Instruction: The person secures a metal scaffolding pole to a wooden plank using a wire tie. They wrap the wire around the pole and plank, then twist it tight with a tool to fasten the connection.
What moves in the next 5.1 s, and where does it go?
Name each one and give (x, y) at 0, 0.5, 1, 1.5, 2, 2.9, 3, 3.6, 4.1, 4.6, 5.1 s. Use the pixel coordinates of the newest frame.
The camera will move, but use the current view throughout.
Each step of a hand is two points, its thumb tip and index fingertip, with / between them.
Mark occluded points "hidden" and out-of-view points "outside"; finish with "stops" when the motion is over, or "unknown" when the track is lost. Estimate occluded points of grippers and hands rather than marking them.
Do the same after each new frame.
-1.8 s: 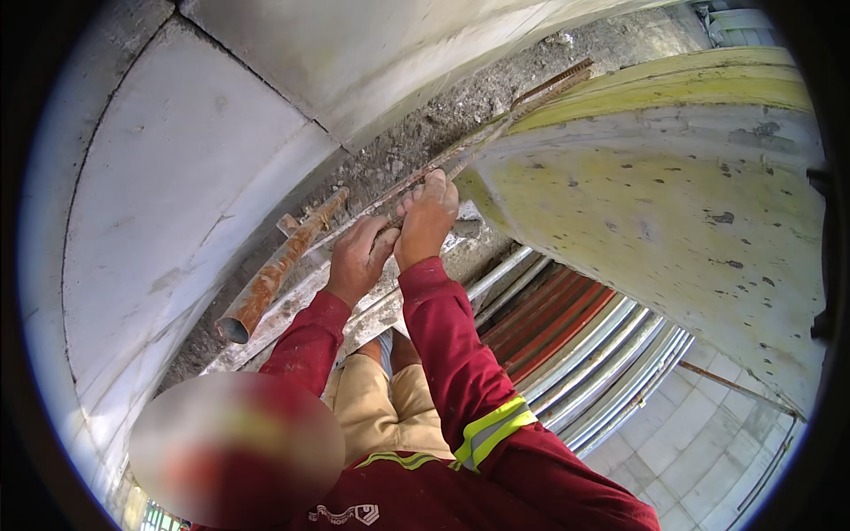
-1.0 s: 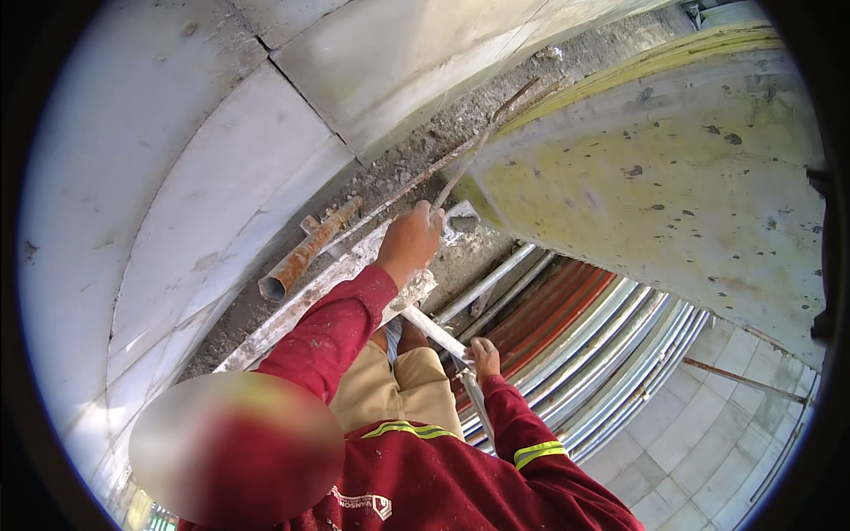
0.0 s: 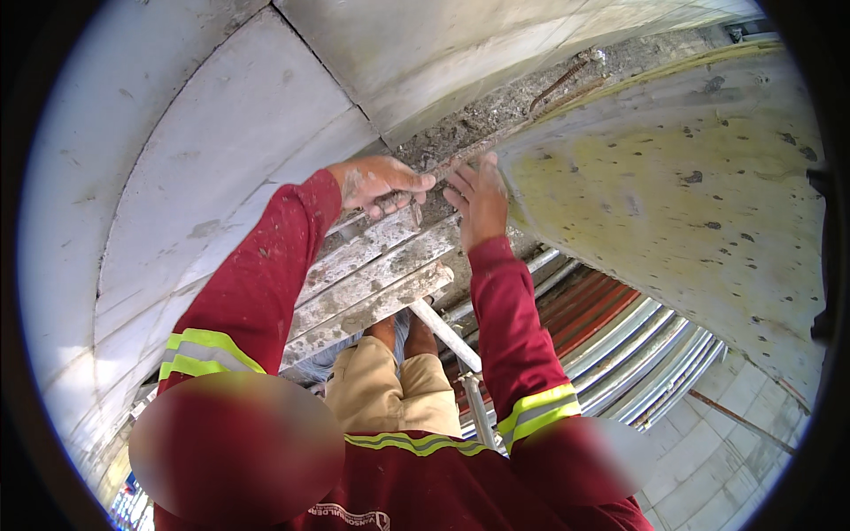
rebar tying hook with loop handle: (442, 173) (445, 143) (448, 131) (440, 147) (445, 147) (478, 306) (474, 324) (513, 391) (583, 439) (568, 431) (582, 443)
left hand: (436, 180)/(418, 205) (424, 153)/(388, 158) (415, 139)/(384, 125) (408, 168)/(391, 157) (407, 164)/(402, 144) (305, 383)/(301, 373) (279, 400)/(277, 392) (259, 253)/(243, 229) (281, 238)/(250, 228) (283, 246)/(253, 234) (277, 231)/(248, 221)
right hand: (492, 158)/(479, 156) (465, 132)/(469, 132) (465, 118)/(465, 116) (450, 140)/(458, 133) (453, 139)/(450, 136) (474, 326)/(470, 324) (479, 342)/(475, 338) (505, 410)/(504, 407) (591, 431)/(591, 427) (586, 426)/(585, 416) (599, 433)/(599, 424)

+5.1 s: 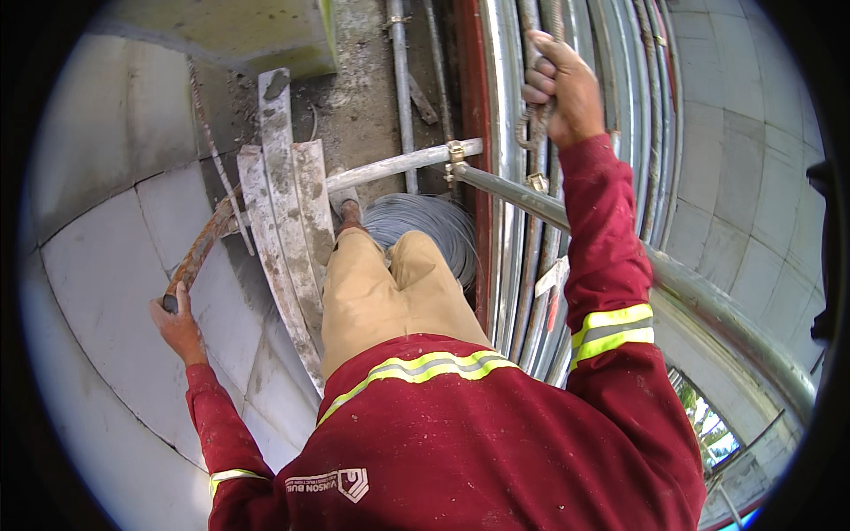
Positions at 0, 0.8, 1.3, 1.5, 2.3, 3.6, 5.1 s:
rebar tying hook with loop handle: (550, 73) (554, 304) (555, 268) (565, 282) (572, 326) (423, 242) (410, 260)
short piece of tie wire: hidden hidden hidden hidden (576, 312) (412, 279) (399, 259)
left hand: (177, 285)/(169, 305) (158, 260)/(135, 266) (140, 271)/(126, 283) (172, 258)/(154, 273) (169, 270)/(145, 281) (405, 303)/(413, 300) (361, 223)/(366, 226)
right hand: (541, 41)/(531, 37) (551, 311)/(556, 306) (540, 271)/(550, 269) (564, 278)/(566, 279) (571, 322)/(566, 324) (422, 265)/(411, 254) (419, 284)/(419, 289)

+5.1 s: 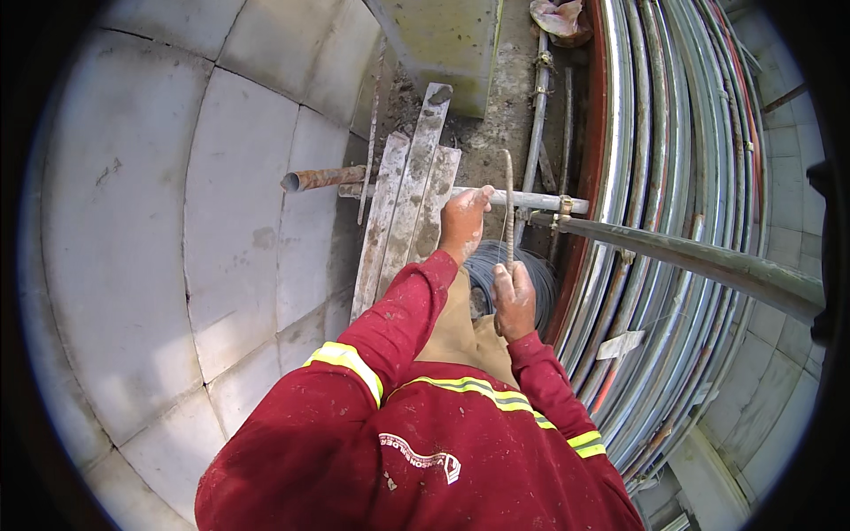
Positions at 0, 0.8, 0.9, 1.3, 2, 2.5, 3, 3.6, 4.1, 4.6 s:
rebar tying hook with loop handle: (509, 242) (485, 251) (492, 253) (503, 262) (474, 245) (464, 242) (446, 228) (429, 169) (417, 159) (407, 170)
short piece of tie wire: (499, 239) (450, 253) (456, 256) (467, 264) (449, 244) (430, 232) (345, 222) (347, 172) (352, 170) (358, 172)
left hand: (482, 196)/(481, 208) (425, 177)/(441, 185) (425, 181)/(441, 192) (418, 185)/(438, 213) (418, 210)/(445, 212) (428, 227)/(443, 229) (354, 241)/(360, 241) (332, 184)/(335, 191) (339, 181)/(336, 188) (343, 188)/(335, 185)
right hand: (508, 265)/(505, 273) (485, 268)/(479, 272) (489, 270)/(482, 273) (498, 284)/(491, 285) (466, 256)/(462, 256) (460, 264)/(458, 266) (446, 240)/(446, 241) (431, 177)/(431, 175) (421, 162)/(418, 167) (406, 176)/(405, 179)

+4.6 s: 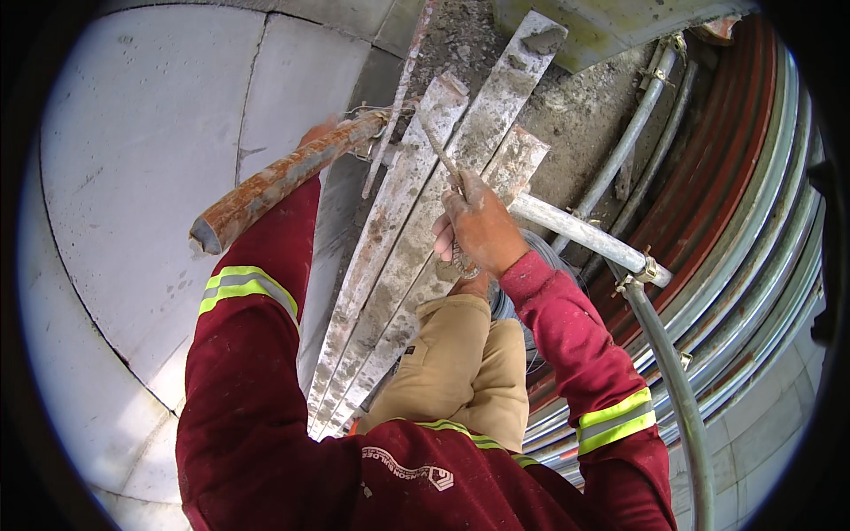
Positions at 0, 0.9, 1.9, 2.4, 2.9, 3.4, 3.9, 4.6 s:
rebar tying hook with loop handle: (452, 175) (484, 158) (414, 239) (420, 234) (433, 228) (445, 205) stops
short piece of tie wire: (375, 109) (377, 111) (371, 125) (373, 129) (372, 132) (373, 133) stops
left hand: (347, 131)/(338, 121) (378, 157)/(346, 118) (359, 157)/(348, 154) (370, 155)/(378, 152) (375, 158)/(387, 154) (370, 170)/(374, 166) (371, 157)/(366, 162) (385, 154)/(389, 154)
right hand: (448, 195)/(444, 188) (487, 184)/(484, 177) (408, 255)/(403, 258) (417, 248)/(411, 247) (432, 245)/(437, 233) (450, 230)/(455, 212) (453, 228)/(452, 213) (452, 226)/(449, 224)

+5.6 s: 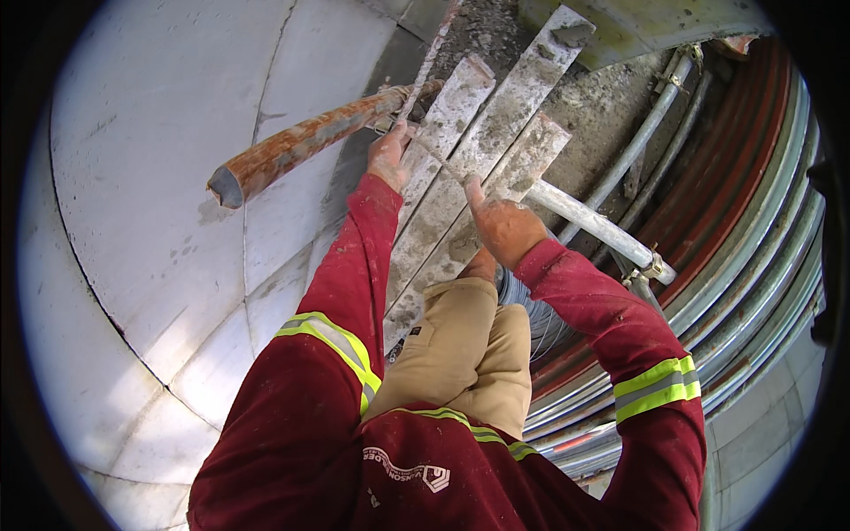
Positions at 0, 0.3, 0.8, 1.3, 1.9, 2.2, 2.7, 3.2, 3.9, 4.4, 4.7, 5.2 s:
rebar tying hook with loop handle: (462, 181) (442, 211) (420, 211) (417, 210) (421, 218) (452, 206) (455, 217) (479, 174) (445, 214) (425, 220) (465, 194) (430, 205)
left hand: (401, 121)/(410, 125) (394, 121)/(408, 132) (390, 124)/(404, 136) (392, 136)/(407, 137) (393, 124)/(396, 131) (393, 122)/(393, 140) (386, 126)/(386, 142) (376, 134)/(374, 148) (382, 142)/(377, 153) (354, 138)/(367, 137) (354, 129)/(359, 133) (364, 125)/(364, 127)
right hand: (485, 220)/(479, 182) (455, 220)/(444, 206) (429, 225)/(412, 223) (425, 222)/(407, 221) (414, 252)/(416, 241) (463, 236)/(470, 223) (482, 231)/(469, 226) (497, 206)/(496, 183) (449, 254)/(461, 237) (431, 255)/(423, 251) (487, 237)/(490, 230) (455, 241)/(438, 229)

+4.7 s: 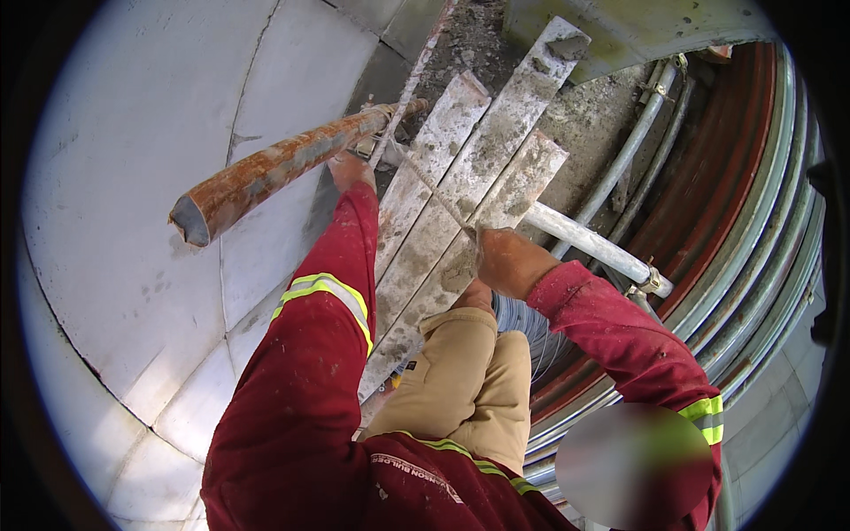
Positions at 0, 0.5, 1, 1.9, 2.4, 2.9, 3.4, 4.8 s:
rebar tying hook with loop handle: (458, 220) (422, 233) (467, 200) (459, 198) (458, 206) (456, 208) (483, 163) (396, 248)
left hand: (336, 152)/(341, 156) (346, 147)/(346, 149) (349, 148)/(344, 146) (158, 230)/(204, 161) (146, 218)/(207, 158) (149, 190)/(220, 137) (183, 166)/(235, 110) (381, 173)/(375, 180)
right hand: (484, 265)/(485, 258) (450, 272)/(431, 260) (485, 253)/(489, 219) (474, 215)/(459, 217) (478, 225)/(459, 227) (463, 240)/(454, 242) (504, 195)/(504, 197) (389, 279)/(385, 276)

